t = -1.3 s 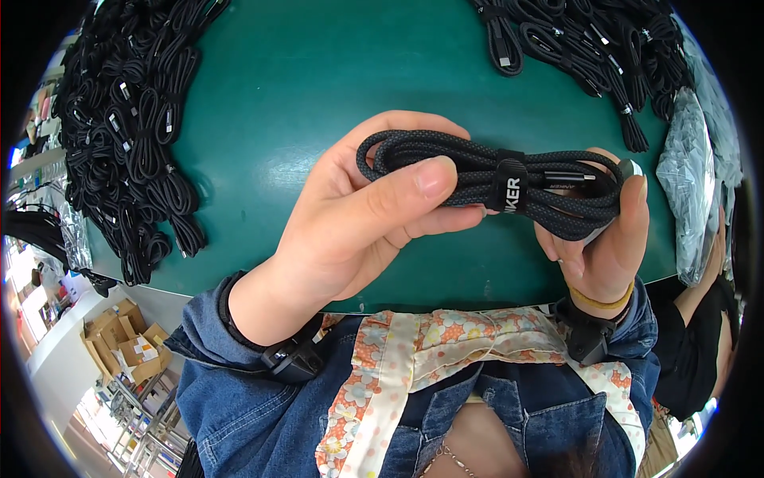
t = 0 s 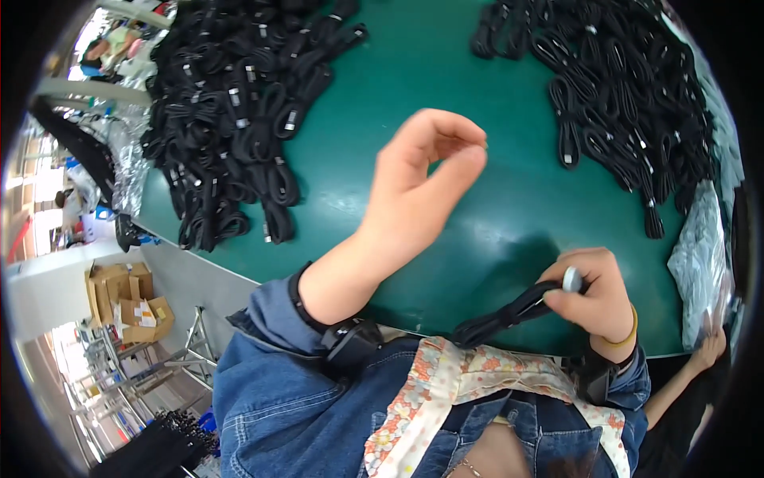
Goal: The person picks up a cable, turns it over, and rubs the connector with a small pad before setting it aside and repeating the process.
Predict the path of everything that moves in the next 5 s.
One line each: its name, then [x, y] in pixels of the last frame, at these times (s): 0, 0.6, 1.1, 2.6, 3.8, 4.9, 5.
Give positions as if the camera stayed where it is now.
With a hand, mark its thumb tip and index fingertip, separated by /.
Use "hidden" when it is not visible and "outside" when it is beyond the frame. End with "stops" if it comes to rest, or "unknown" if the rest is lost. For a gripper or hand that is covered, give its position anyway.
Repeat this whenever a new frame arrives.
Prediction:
coiled black cable: hidden hidden [342, 121] [565, 234] [573, 225] [656, 123] [656, 123]
coiled black cable: hidden hidden [422, 202] [422, 202] hidden [564, 242] [564, 240]
small gray pad: [572, 281] [637, 238] [632, 248] [643, 291] [646, 270] [636, 270] [636, 270]
left hand: [476, 156]/[480, 130] [308, 125]/[267, 93] [342, 152]/[343, 116] [574, 276]/[561, 173] [518, 239]/[531, 168] [535, 271]/[564, 217] [533, 269]/[564, 212]
right hand: [561, 297]/[558, 277] [655, 202]/[632, 175] [646, 215]/[624, 195] [642, 302]/[615, 250] [641, 260]/[612, 253] [619, 260]/[607, 216] [626, 261]/[610, 214]

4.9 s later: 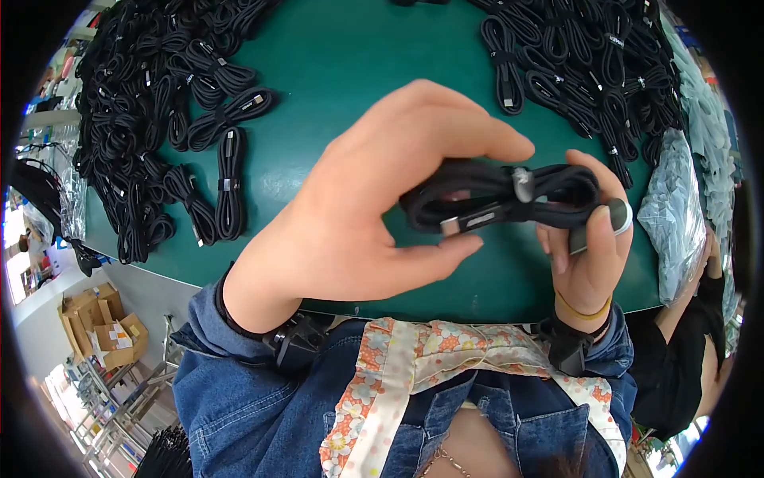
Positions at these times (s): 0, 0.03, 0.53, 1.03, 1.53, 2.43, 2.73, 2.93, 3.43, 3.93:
coiled black cable: [501, 197] [500, 194] [500, 191] [498, 187] [509, 203] [604, 54] [624, 46] stops
coiled black cable: [230, 117] [230, 117] [230, 117] [230, 117] [230, 117] [235, 113] [248, 115] [257, 117] [495, 181] [516, 189]
small gray pad: [603, 223] [603, 223] [602, 226] [591, 226] [615, 226] [608, 203] [586, 212] [583, 214] [591, 237] [614, 251]
left hand: [469, 236]/[497, 165] [466, 235]/[495, 157] [458, 227]/[492, 143] [474, 231]/[478, 131] [471, 145]/[458, 194] [252, 120]/[250, 82] [277, 120]/[290, 77] [262, 128]/[273, 97] [469, 237]/[473, 111] [489, 245]/[490, 114]
right hand: [580, 213]/[558, 161] [589, 213]/[562, 159] [610, 211]/[570, 156] [608, 209]/[561, 156] [627, 252]/[557, 196] [622, 171]/[575, 139] [621, 171]/[576, 137] [615, 171]/[569, 146] [574, 243]/[567, 150] [563, 273]/[594, 162]

